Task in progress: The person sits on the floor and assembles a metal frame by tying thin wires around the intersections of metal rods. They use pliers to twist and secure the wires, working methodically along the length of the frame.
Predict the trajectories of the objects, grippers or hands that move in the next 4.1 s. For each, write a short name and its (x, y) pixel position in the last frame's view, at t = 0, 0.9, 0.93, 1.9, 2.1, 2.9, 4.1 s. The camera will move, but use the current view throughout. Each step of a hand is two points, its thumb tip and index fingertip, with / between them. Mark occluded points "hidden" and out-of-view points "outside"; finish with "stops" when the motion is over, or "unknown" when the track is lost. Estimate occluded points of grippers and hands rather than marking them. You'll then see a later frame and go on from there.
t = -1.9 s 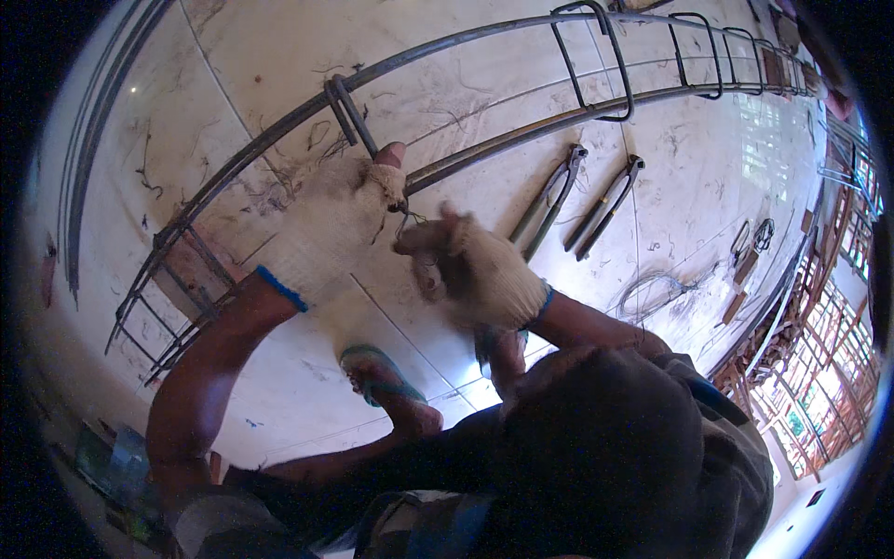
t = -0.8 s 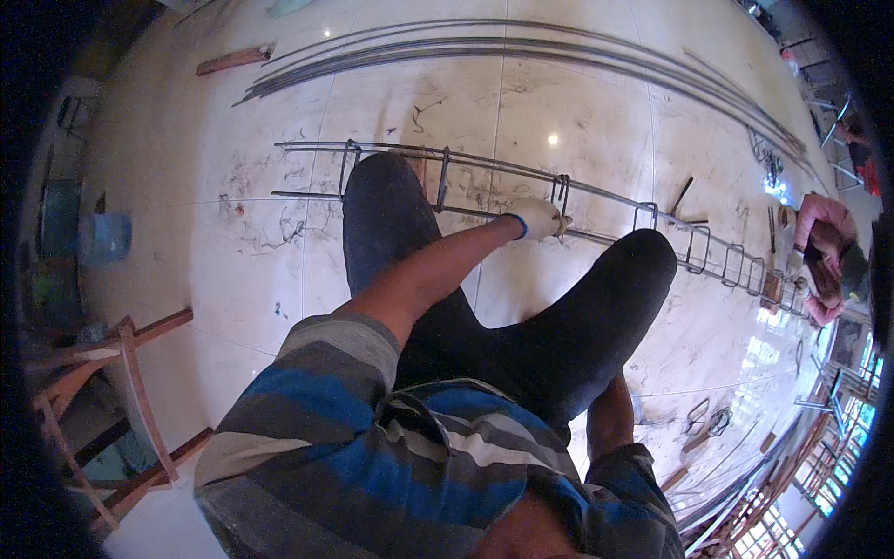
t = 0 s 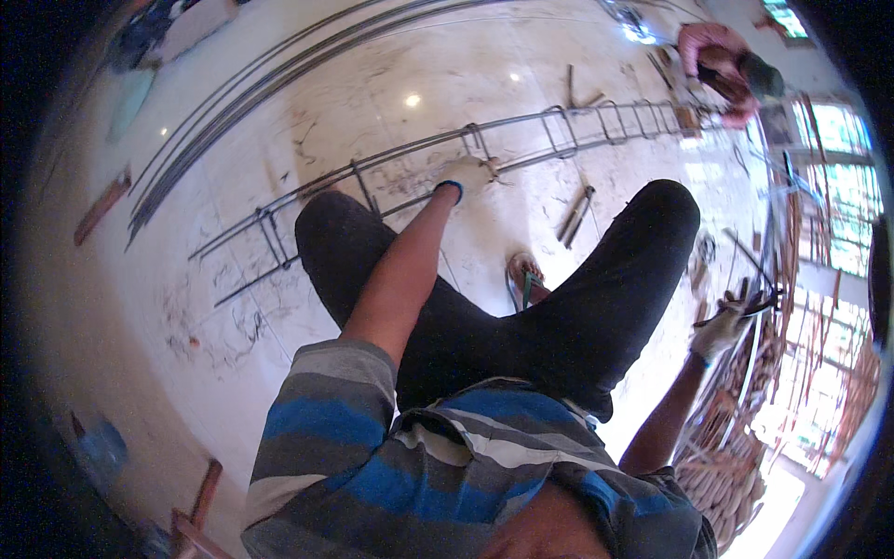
green-handled pincer pliers: (747, 306) (687, 221) (672, 207) (509, 169) (506, 170) (502, 186) (515, 214)
left hand: (497, 165)/(481, 175) (482, 158)/(464, 176) (482, 158)/(463, 176) (473, 180)/(479, 170) (473, 179)/(477, 170) (470, 188)/(472, 175) (473, 184)/(471, 175)
right hand: (739, 299)/(752, 289) (697, 224)/(690, 198) (674, 214)/(664, 190) (525, 186)/(526, 180) (526, 192)/(530, 180) (512, 202)/(514, 194) (500, 213)/(511, 227)

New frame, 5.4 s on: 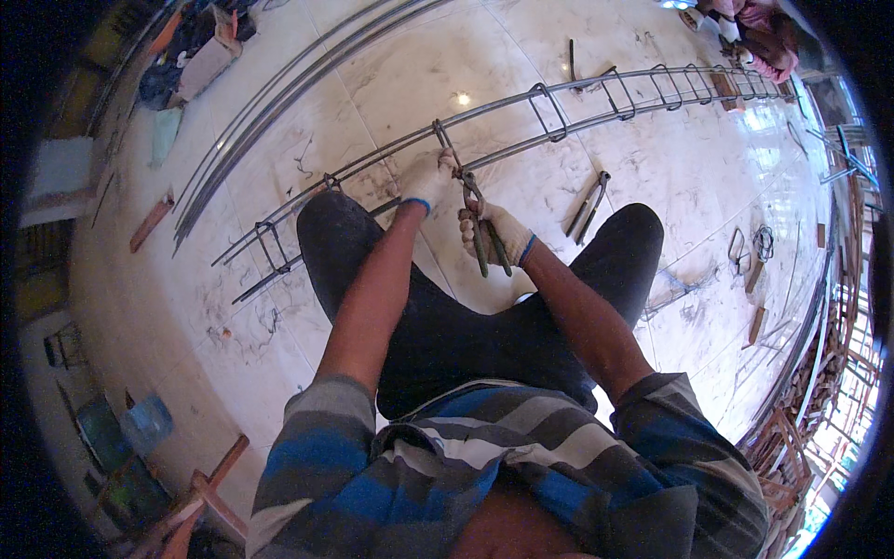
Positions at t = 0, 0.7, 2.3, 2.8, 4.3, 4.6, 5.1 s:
green-handled pincer pliers: (479, 219) (497, 228) (497, 219) (480, 204) (492, 222) (496, 210) (511, 207)
left hand: (455, 153)/(446, 162) (484, 176)/(492, 184) (493, 191)/(487, 199) (457, 138)/(425, 135) (484, 182)/(493, 197) (491, 181)/(502, 191) (514, 179)/(520, 199)
right hand: (471, 199)/(468, 214) (477, 235)/(494, 236) (488, 230)/(491, 235) (479, 227)/(487, 231) (482, 212)/(475, 227) (486, 244)/(511, 219) (517, 207)/(506, 224)

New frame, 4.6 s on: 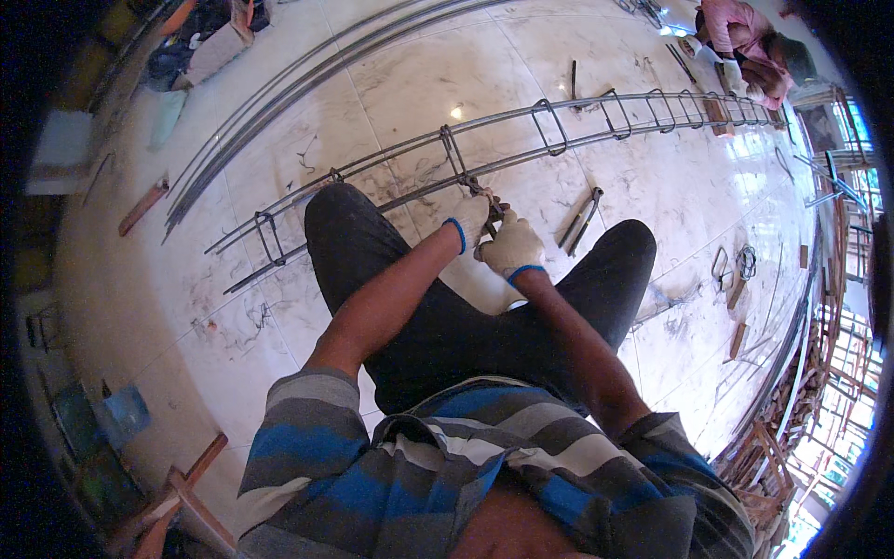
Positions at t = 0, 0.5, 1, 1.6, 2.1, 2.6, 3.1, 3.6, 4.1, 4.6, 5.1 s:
left hand: (489, 190)/(499, 200) (512, 189)/(516, 209) (507, 192)/(507, 207) (511, 192)/(509, 207) (507, 188)/(508, 209) (509, 192)/(515, 218) (500, 192)/(508, 210) (492, 192)/(504, 205) (496, 198)/(508, 206) (500, 187)/(510, 203) (500, 188)/(507, 203)
right hand: (483, 249)/(507, 227) (516, 214)/(503, 231) (500, 256)/(525, 216) (499, 240)/(504, 241) (500, 253)/(514, 228) (511, 220)/(509, 241) (507, 236)/(507, 229) (508, 225)/(506, 243) (526, 230)/(503, 239) (529, 221)/(505, 240) (521, 223)/(494, 231)

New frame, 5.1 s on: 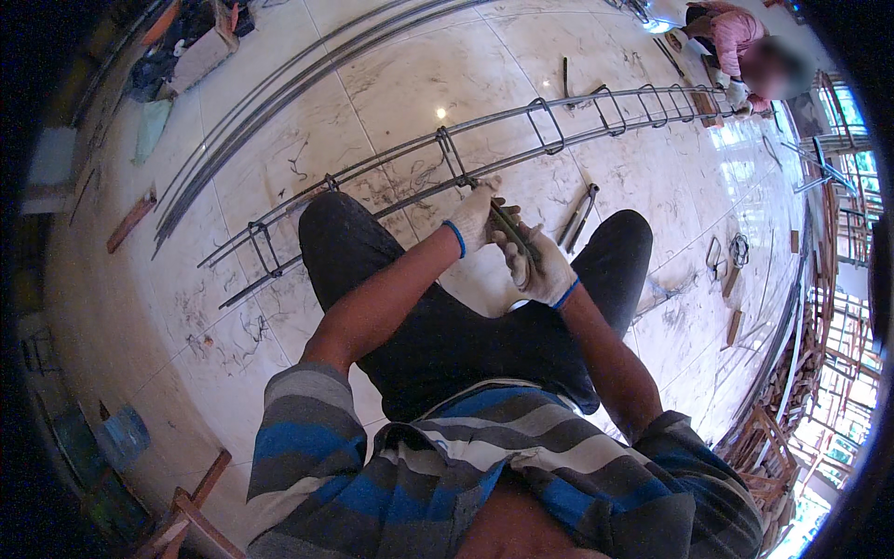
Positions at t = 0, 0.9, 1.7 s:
green-handled pincer pliers: (504, 221) (499, 218) (523, 236)
left hand: (495, 188)/(502, 203) (491, 195)/(498, 207) (524, 203)/(517, 223)
right hand: (520, 223)/(493, 232) (515, 233)/(505, 248) (526, 243)/(499, 235)

